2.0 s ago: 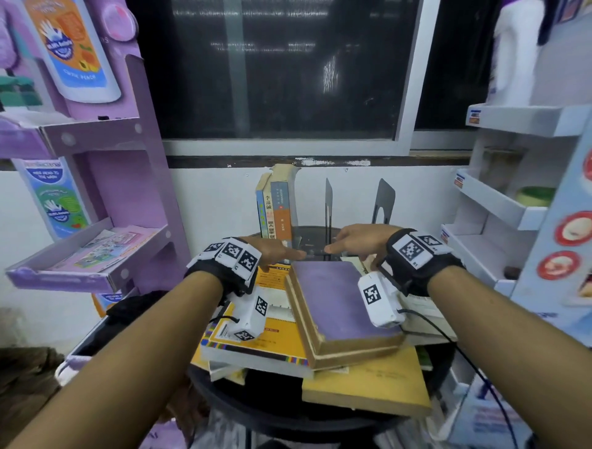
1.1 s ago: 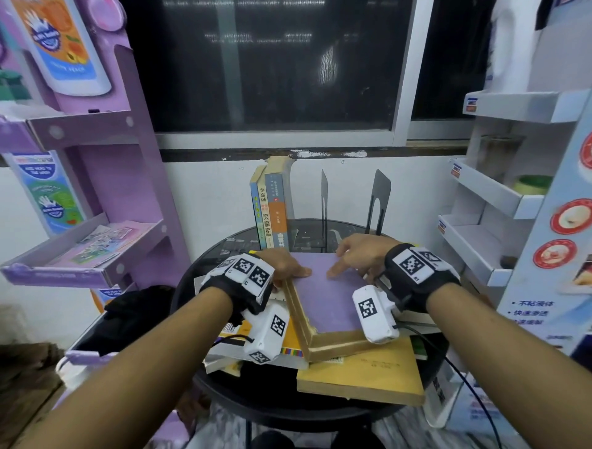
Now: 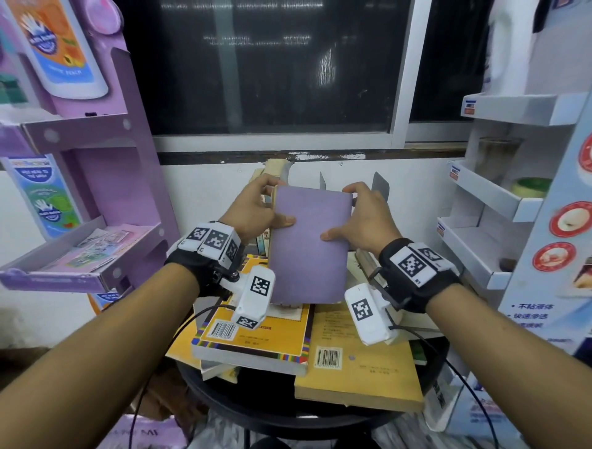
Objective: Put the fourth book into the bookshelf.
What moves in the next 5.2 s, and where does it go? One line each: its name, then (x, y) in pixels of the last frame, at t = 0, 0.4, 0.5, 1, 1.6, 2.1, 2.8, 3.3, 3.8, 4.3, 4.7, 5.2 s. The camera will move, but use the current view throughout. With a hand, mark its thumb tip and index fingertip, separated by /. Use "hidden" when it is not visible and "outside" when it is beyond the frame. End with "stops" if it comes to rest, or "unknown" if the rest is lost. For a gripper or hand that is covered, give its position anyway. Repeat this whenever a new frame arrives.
purple book with blue spine: (310, 245) (303, 253) (303, 254) (306, 252) (282, 249) (279, 251) (312, 226) (312, 212) (293, 210) (292, 218) stops
left hand: (292, 221)/(287, 190) (284, 234)/(278, 198) (284, 233)/(277, 193) (285, 226)/(278, 195) (261, 208)/(267, 198) (255, 209)/(262, 193) (263, 172)/(258, 155) (284, 178)/(275, 166) (278, 189)/(272, 172) stops
right hand: (320, 236)/(343, 193) (308, 239)/(335, 194) (306, 240)/(335, 190) (316, 244)/(339, 200) (291, 234)/(294, 194) (277, 240)/(282, 193) (316, 202)/(323, 169) (315, 192)/(325, 165) (294, 190)/(303, 181) (283, 192)/(300, 188) (281, 207)/(298, 183) (281, 221)/(293, 187)

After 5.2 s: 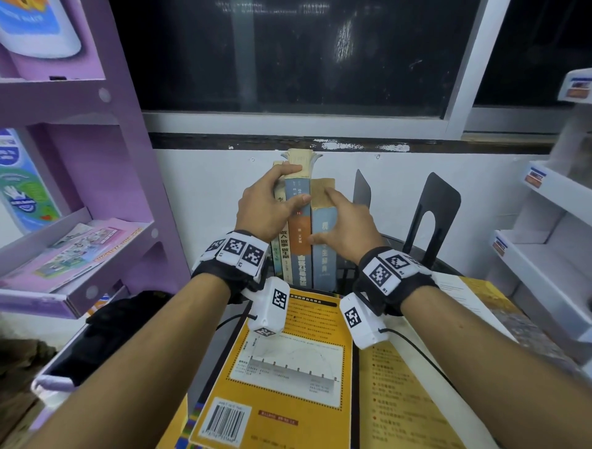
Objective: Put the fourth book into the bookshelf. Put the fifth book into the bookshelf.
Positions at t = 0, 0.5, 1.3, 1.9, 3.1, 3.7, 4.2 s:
purple book with blue spine: (323, 243) (322, 243) (355, 247) stops
white and yellow book with painting cover: (486, 310) (486, 310) (486, 310) (486, 310) (494, 344) (486, 322) (433, 268)
left hand: (308, 194)/(298, 170) (309, 194)/(299, 169) (307, 205)/(294, 169) (411, 241)/(391, 203) (499, 344)/(454, 317) (454, 310)/(444, 290) (406, 239)/(381, 205)
right hand: (308, 238)/(326, 191) (304, 236)/(326, 190) (323, 225)/(338, 196) (439, 264)/(442, 250) (510, 346)/(510, 313) (514, 332)/(521, 279) (448, 285)/(487, 223)

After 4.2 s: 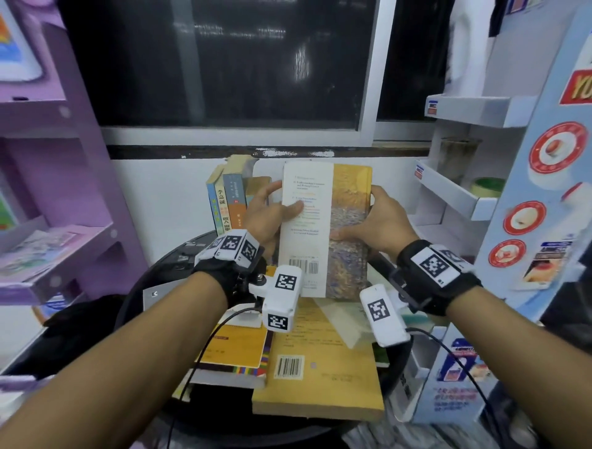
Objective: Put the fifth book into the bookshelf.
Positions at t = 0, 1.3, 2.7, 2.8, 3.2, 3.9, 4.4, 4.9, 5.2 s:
white and yellow book with painting cover: (326, 230) (257, 239) (232, 254) (232, 255) (275, 234) (304, 207) (295, 209) (290, 201) (288, 206)
left hand: (302, 208)/(287, 188) (231, 190)/(234, 184) (203, 189)/(221, 184) (194, 185)/(218, 186) (219, 180)/(222, 164) (269, 197)/(267, 176) (260, 201)/(262, 185) stops
right hand: (326, 234)/(355, 195) (266, 215)/(278, 180) (219, 220)/(229, 172) (221, 219)/(230, 173) (266, 189)/(280, 152) (298, 164)/(312, 135) (285, 170)/(299, 144) (280, 165)/(296, 141) (280, 169)/(291, 150)

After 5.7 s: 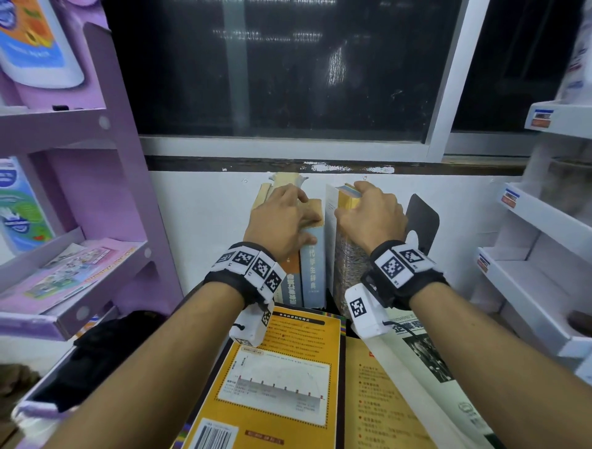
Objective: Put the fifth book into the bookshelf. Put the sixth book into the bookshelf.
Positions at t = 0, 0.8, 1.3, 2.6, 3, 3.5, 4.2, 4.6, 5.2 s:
left hand: (318, 236)/(320, 215) (311, 244)/(312, 198) (315, 242)/(301, 188) (319, 241)/(304, 189) (320, 242)/(305, 190) (320, 241)/(304, 189) (314, 241)/(300, 189) (306, 248)/(296, 195) (277, 322)/(265, 284)
right hand: (345, 209)/(353, 191) (335, 277)/(325, 201) (336, 266)/(332, 196) (324, 253)/(325, 194) (325, 253)/(326, 195) (325, 254)/(325, 197) (328, 244)/(336, 188) (346, 256)/(352, 202) (322, 329)/(345, 303)

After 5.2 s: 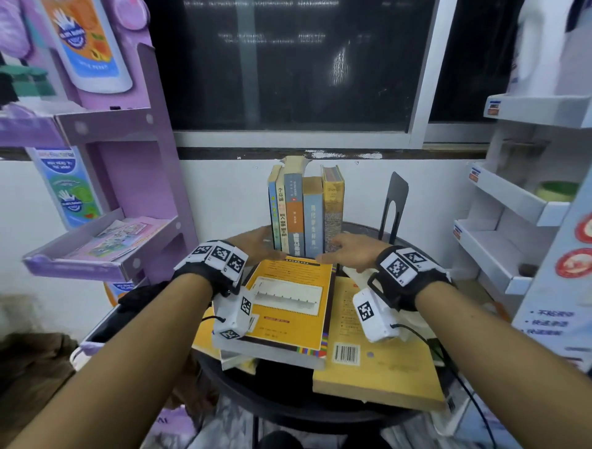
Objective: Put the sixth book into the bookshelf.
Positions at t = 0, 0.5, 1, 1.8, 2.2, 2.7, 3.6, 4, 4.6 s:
orange book with dark spine: (280, 304) (284, 303) (284, 302) (294, 249) (297, 240) (301, 244) (306, 250) (309, 253) (339, 220)
left hand: (284, 253)/(275, 232) (276, 283)/(271, 264) (261, 301)/(265, 276) (275, 242)/(259, 204) (283, 212)/(262, 189) (283, 205)/(270, 191) (292, 203)/(288, 191) (296, 189)/(295, 186) (295, 187)/(291, 171)
right hand: (316, 255)/(334, 245) (302, 289)/(323, 289) (303, 305)/(320, 283) (313, 267)/(338, 189) (312, 242)/(353, 166) (322, 198)/(336, 175) (305, 221)/(305, 170) (313, 214)/(312, 173) (345, 160)/(352, 123)

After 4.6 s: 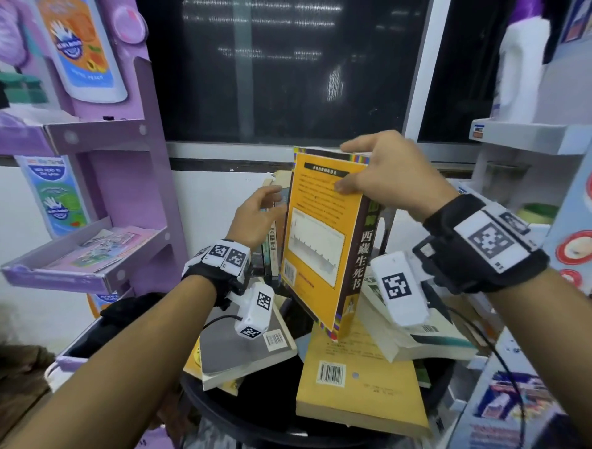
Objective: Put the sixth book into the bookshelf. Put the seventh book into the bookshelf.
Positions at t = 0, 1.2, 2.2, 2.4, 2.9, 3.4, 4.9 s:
orange book with dark spine: (326, 239) (373, 198) (343, 219) stops
left hand: (284, 203)/(280, 187) (338, 201)/(337, 186) (333, 203)/(328, 184) (334, 204)/(331, 188) (336, 221)/(325, 184) (337, 220)/(329, 187) (347, 232)/(338, 203)
right hand: (332, 181)/(340, 145) (383, 157)/(388, 147) (346, 191)/(348, 182) (342, 190)/(344, 184) (333, 195)/(334, 173) (332, 197)/(330, 175) (356, 237)/(361, 213)

